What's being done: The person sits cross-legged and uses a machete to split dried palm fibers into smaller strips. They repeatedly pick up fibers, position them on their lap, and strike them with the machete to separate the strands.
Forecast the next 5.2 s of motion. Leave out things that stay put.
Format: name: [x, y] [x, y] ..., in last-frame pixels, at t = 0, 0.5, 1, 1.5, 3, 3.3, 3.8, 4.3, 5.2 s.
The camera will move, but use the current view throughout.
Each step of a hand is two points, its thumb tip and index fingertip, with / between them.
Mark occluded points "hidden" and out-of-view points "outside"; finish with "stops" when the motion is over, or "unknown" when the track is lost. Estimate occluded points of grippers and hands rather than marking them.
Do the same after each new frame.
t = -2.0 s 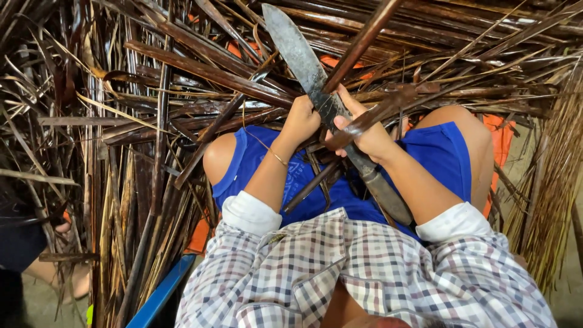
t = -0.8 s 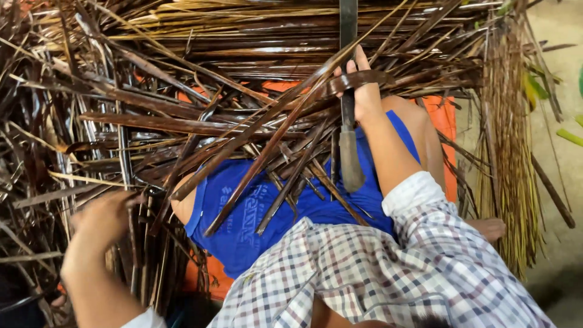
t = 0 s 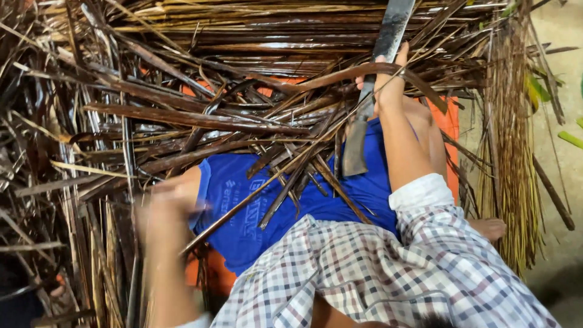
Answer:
machete: [380, 64] [460, 62] [552, 127] [264, 135] [335, 88] [356, 78] [369, 67] [370, 70] [268, 128]
dried palm leaflet with thin midrib: [278, 175] [226, 90] [266, 62] [270, 99] [302, 97] [293, 105] [246, 131] [262, 110] [306, 48]
curved brown palm leaf strip: [360, 70] [440, 92] [372, 101] stops
left hand: [181, 208]/[184, 214] [235, 105]/[232, 103] [258, 121]/[260, 101] [265, 144]/[265, 125] [211, 172]/[226, 152] [172, 192]/[179, 175] [72, 232]/[75, 215] [163, 185]/[158, 162] [262, 157]/[268, 152]
right hand: [408, 45]/[368, 53] [454, 70]/[492, 31] [550, 82]/[539, 83] [289, 161]/[282, 101] [339, 101]/[339, 59] [359, 90]/[361, 49] [371, 80]/[377, 39] [368, 91]/[372, 48] [291, 152]/[276, 108]

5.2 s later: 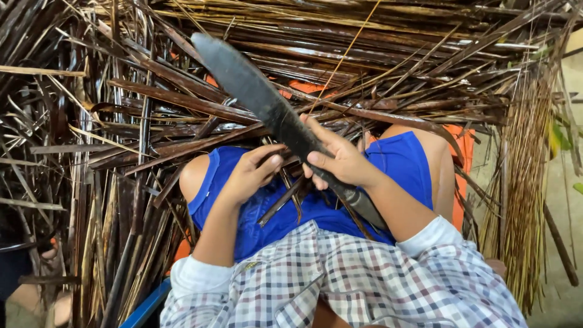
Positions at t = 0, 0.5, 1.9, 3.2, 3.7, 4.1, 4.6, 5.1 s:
machete: [291, 130] [323, 108] [348, 104] [328, 112] [315, 118] [302, 123] [300, 127] [295, 132]
dried palm leaflet with thin midrib: [342, 59] [378, 67] [328, 112] [251, 132] [332, 129] [317, 134] [306, 118] [297, 136]
left hand: [279, 158]/[285, 154] [276, 165]/[279, 145] [216, 170]/[226, 169] [194, 133]/[196, 130] [296, 152]/[301, 134] [304, 142]/[309, 141] [287, 136]/[298, 136] [283, 143]/[294, 143]
right hand: [310, 157]/[303, 112] [334, 142]/[337, 94] [352, 138]/[359, 88] [338, 153]/[330, 112] [332, 157]/[328, 110] [324, 166]/[319, 117] [324, 166]/[308, 137] [319, 167]/[304, 149]

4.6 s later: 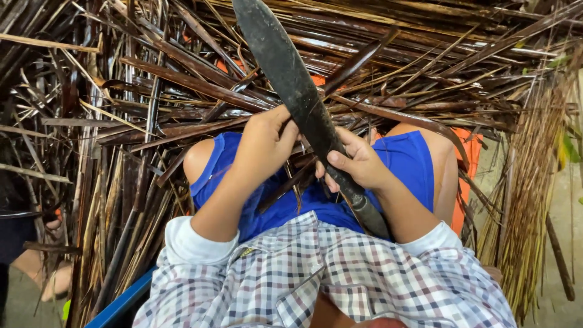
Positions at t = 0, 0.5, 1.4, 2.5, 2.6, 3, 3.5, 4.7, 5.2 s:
machete: [307, 114] [302, 119] [285, 132] [339, 116] [301, 124] [304, 132] [346, 130] [332, 155] [332, 155]
dried palm leaflet with thin midrib: [314, 105] [304, 123] [264, 144] [246, 133] [252, 135] [254, 141] [242, 139] [523, 226] hidden
left hand: [293, 122]/[304, 123] [289, 129]/[300, 130] [269, 138]/[279, 139] [249, 134]/[256, 134] [254, 134]/[262, 134] [254, 142]/[261, 141] [239, 146]/[242, 145] [260, 125]/[258, 123] [259, 87]/[259, 79]
right hand: [329, 155]/[315, 125] [323, 156]/[310, 137] [307, 162]/[296, 146] [340, 139]/[336, 125] [319, 157]/[313, 140] [315, 157]/[304, 140] [340, 126]/[341, 118] [526, 281]/[524, 276] [466, 96]/[470, 82]

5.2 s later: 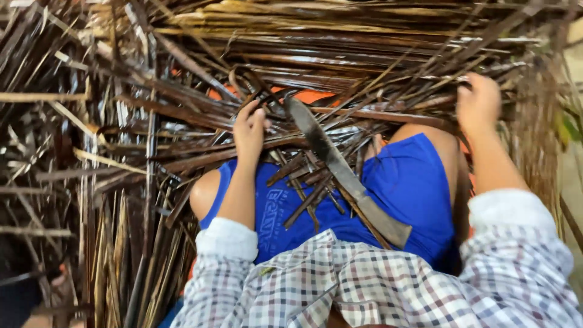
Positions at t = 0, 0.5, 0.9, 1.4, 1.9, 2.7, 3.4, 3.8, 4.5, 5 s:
machete: [342, 173] [342, 173] [342, 173] [342, 173] [343, 165] [304, 166] [314, 166] [318, 163] [316, 168] [325, 148]
dried palm leaflet with thin midrib: hidden [393, 39] [350, 54] [280, 50] [228, 58] [316, 75] [324, 81] [322, 86] [320, 82] [334, 92]
left hand: [261, 111]/[258, 103] [267, 107]/[268, 99] [274, 106]/[263, 97] [266, 109]/[275, 111] [256, 108]/[265, 96] [289, 131]/[295, 122] [290, 144]/[299, 137] [292, 147]/[304, 142] [303, 150]/[304, 162] [300, 157]/[298, 176]
right hand: [464, 90]/[466, 77] [379, 52]/[377, 40] [335, 63]/[330, 63] [331, 87]/[339, 66] [330, 147]/[327, 143] [308, 165]/[294, 152] [316, 159]/[304, 159] [318, 159]/[308, 131] [315, 164]/[305, 132] [326, 149]/[316, 121]

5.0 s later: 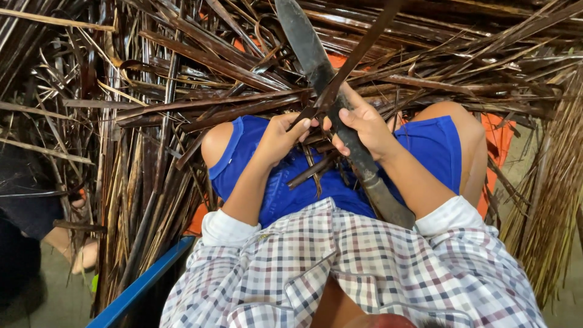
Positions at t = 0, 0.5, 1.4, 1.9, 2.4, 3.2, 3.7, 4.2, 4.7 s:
machete: [339, 109] [373, 88] [431, 65] [317, 103] [316, 107] [387, 76] [396, 72] [395, 70] [433, 66]
dried palm leaflet with thin midrib: [360, 50] [370, 64] [284, 75] [400, 39] [395, 54] [359, 74] [360, 75] [405, 58] [345, 88]
left hand: [312, 116]/[307, 135] [278, 134]/[282, 143] [165, 123]/[170, 114] [303, 117]/[317, 107] [297, 121]/[308, 109] [238, 153]/[256, 133] [247, 152]/[248, 130] [312, 117]/[319, 114] [206, 131]/[219, 125]
right hand: [341, 112]/[335, 81] [373, 85]/[377, 52] [433, 58]/[472, 37] [332, 129]/[336, 77] [332, 127]/[328, 83] [390, 86]/[399, 42] [394, 85]/[403, 40] [388, 99]/[403, 49] [428, 82]/[446, 35]

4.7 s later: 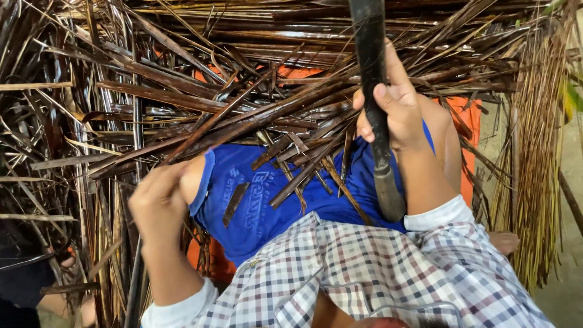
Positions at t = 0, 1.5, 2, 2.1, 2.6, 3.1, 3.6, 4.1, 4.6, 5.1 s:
machete: [373, 77] [308, 105] [337, 96] [341, 95] [351, 90] [297, 106] [301, 107] [291, 123] [359, 86] [273, 152]
dried palm leaflet with thin midrib: [305, 105] [295, 114] [292, 120] [288, 122] [199, 128] [317, 91] [312, 99] [303, 111] [246, 130] [274, 115]
left hand: [176, 173]/[188, 164] [231, 173]/[235, 171] [216, 188]/[222, 185] [206, 191]/[214, 187] [71, 187]/[81, 186] [244, 125]/[248, 122] [283, 125]/[276, 108] [273, 129]/[283, 130] [230, 151]/[238, 151] [254, 142]/[264, 149]
right hand: [378, 89]/[387, 40] [326, 135]/[319, 85] [344, 120]/[349, 68] [350, 117]/[354, 67] [355, 111]/[361, 67] [320, 144]/[313, 90] [324, 142]/[315, 91] [317, 153]/[307, 100] [361, 109]/[362, 59] [296, 167]/[281, 123]

